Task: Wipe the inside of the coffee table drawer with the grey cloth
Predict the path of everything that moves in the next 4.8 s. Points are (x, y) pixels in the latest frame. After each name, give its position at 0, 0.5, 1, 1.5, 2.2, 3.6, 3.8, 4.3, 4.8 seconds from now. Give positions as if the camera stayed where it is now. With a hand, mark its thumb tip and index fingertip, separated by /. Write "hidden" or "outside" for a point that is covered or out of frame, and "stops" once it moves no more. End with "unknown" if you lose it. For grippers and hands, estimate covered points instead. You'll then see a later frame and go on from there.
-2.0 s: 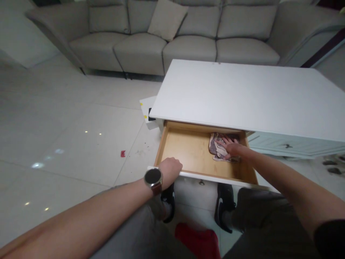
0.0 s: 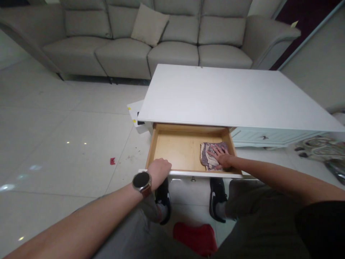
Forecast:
grey patterned cloth: (213, 156) (213, 157) (204, 156) (178, 154) (166, 146) (212, 145) (212, 150) (213, 155) (213, 158)
right hand: (216, 169)/(207, 152) (220, 168)/(206, 153) (210, 167)/(198, 152) (181, 166)/(170, 151) (167, 155)/(160, 141) (217, 158)/(206, 142) (217, 164)/(206, 146) (224, 166)/(206, 152) (223, 169)/(206, 155)

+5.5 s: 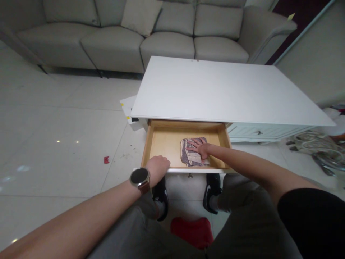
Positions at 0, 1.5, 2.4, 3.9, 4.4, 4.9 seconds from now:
grey patterned cloth: (194, 151) (161, 146) (163, 139) (207, 136) (206, 129) (174, 129)
right hand: (205, 163)/(187, 150) (168, 156)/(154, 144) (167, 149)/(157, 135) (212, 141)/(211, 131) (205, 128)/(210, 125) (175, 128)/(178, 122)

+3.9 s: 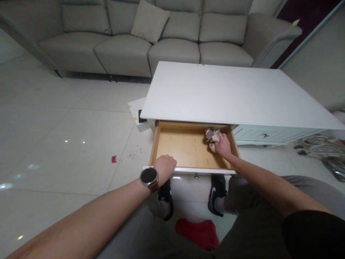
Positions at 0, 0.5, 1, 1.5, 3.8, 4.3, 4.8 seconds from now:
grey patterned cloth: (212, 137) (211, 130) (180, 130) (216, 131) (157, 158) (185, 138) (212, 144)
right hand: (217, 142)/(216, 133) (210, 129)/(215, 126) (181, 129)/(184, 124) (218, 130)/(225, 126) (162, 157)/(160, 157) (187, 141)/(183, 133) (223, 143)/(213, 139)

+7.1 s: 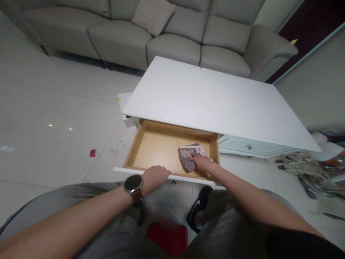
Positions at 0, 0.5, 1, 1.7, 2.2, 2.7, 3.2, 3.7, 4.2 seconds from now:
grey patterned cloth: (190, 156) (198, 143) (205, 161) (204, 168) (210, 173) (179, 168) (196, 172) (180, 170) (194, 177)
left hand: (163, 176)/(166, 178) (164, 175)/(167, 179) (163, 175)/(167, 179) (164, 175)/(166, 178) (165, 179)/(164, 178) (176, 193)/(174, 196) (179, 197)/(180, 195) (180, 200)/(181, 196) (181, 178)/(184, 171)
right hand: (196, 163)/(187, 159) (207, 147)/(209, 148) (212, 164)/(209, 163) (209, 169)/(208, 166) (216, 179)/(213, 179) (184, 173)/(182, 172) (200, 174)/(198, 173) (184, 172)/(179, 172) (181, 175)/(178, 174)

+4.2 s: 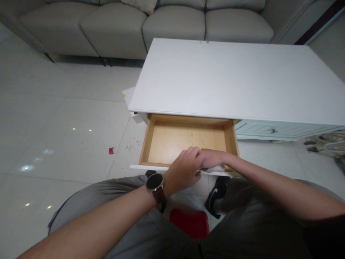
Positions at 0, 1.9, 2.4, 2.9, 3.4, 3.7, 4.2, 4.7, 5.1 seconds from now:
grey patterned cloth: (211, 168) (133, 141) (146, 146) (150, 131) (153, 118) (154, 122) stops
left hand: (199, 171)/(201, 163) (132, 136)/(133, 134) (149, 156)/(150, 152) unknown
right hand: (198, 168)/(194, 166) (215, 175)/(211, 172) unknown

